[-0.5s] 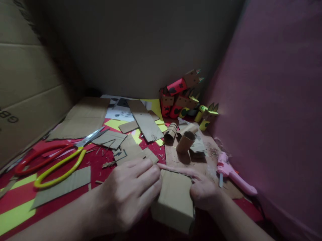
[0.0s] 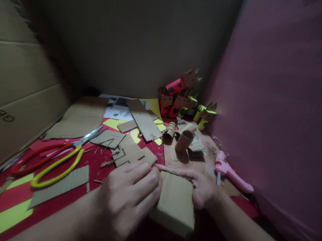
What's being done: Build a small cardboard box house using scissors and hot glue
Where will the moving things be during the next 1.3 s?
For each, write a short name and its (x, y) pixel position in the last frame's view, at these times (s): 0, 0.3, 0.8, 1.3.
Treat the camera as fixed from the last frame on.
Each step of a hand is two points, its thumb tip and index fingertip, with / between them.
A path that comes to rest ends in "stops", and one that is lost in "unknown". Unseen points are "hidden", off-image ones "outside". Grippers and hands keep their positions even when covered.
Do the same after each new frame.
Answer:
left hand: (155, 196)/(159, 195) (154, 199)/(156, 203) (156, 200)/(154, 206) (157, 195)/(160, 196)
right hand: (202, 213)/(159, 168) (197, 224)/(158, 169) (179, 209)/(158, 171) (195, 214)/(158, 169)

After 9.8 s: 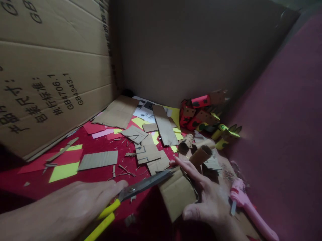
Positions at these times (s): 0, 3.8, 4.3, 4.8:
small cardboard box: (177, 194) (180, 186) (186, 190) (187, 190)
right hand: (185, 227)/(172, 160) (186, 212)/(177, 156) (193, 213)/(179, 156) (194, 218)/(180, 156)

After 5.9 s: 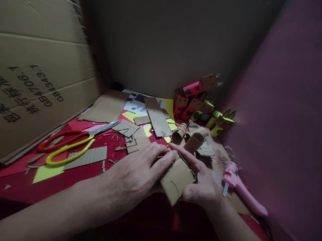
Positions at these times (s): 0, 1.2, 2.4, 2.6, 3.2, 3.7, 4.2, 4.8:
small cardboard box: (177, 179) (165, 163) (172, 168) (171, 171) (182, 166) (185, 163) (182, 164) (187, 157)
left hand: (168, 179)/(180, 155) (151, 181)/(157, 146) (166, 183)/(170, 152) (161, 164)/(168, 149) (180, 183)/(186, 148) (191, 185)/(188, 146) (193, 186)/(193, 147) (174, 161)/(169, 132)
right hand: (186, 202)/(172, 146) (173, 182)/(169, 139) (182, 174)/(170, 140) (187, 158)/(172, 139) (190, 139)/(178, 144) (201, 144)/(184, 142) (189, 149)/(185, 140) (195, 142)/(184, 138)

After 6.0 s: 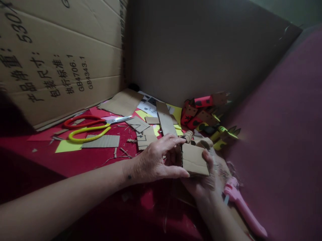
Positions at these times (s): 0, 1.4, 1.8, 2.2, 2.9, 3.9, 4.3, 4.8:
small cardboard box: (193, 161) (190, 158) (186, 157) (184, 158) (185, 162) (187, 159) (189, 170) (192, 155)
left hand: (189, 176)/(189, 143) (183, 169)/(185, 141) (185, 166)/(184, 139) (181, 174)/(188, 141) (174, 168)/(190, 148) (180, 169)/(197, 147) (179, 166)/(209, 158) (172, 141)/(194, 129)
right hand: (202, 149)/(195, 144) (196, 147)/(192, 143) (196, 147)/(192, 144) (197, 148)/(192, 146) (185, 158)/(193, 142) (209, 149)/(193, 140) (204, 150)/(189, 145) (207, 154)/(191, 144)

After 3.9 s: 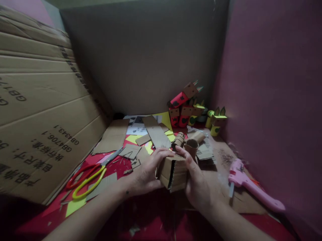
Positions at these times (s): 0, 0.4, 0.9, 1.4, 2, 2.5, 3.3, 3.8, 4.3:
small cardboard box: (173, 173) (171, 187) (173, 169) (173, 167) (177, 172) (177, 178) (193, 176) (227, 151) (313, 160)
pink hot glue gun: (250, 185) (250, 185) (250, 185) (250, 185) (250, 185) (250, 185) (250, 185) (243, 184) (237, 182)
left hand: (172, 183)/(177, 157) (165, 185)/(186, 167) (151, 164)/(164, 145) (160, 183)/(169, 184) (156, 183)/(164, 191) (145, 217)/(160, 208) outside/(180, 225) (202, 218)/(209, 228) (274, 214)/(262, 196)
right hand: (187, 155)/(177, 148) (180, 160)/(170, 159) (183, 164)/(173, 155) (185, 158)/(176, 154) (187, 164)/(174, 160) (195, 168)/(179, 164) (214, 152)/(186, 149) (269, 127)/(217, 124) outside/(303, 120)

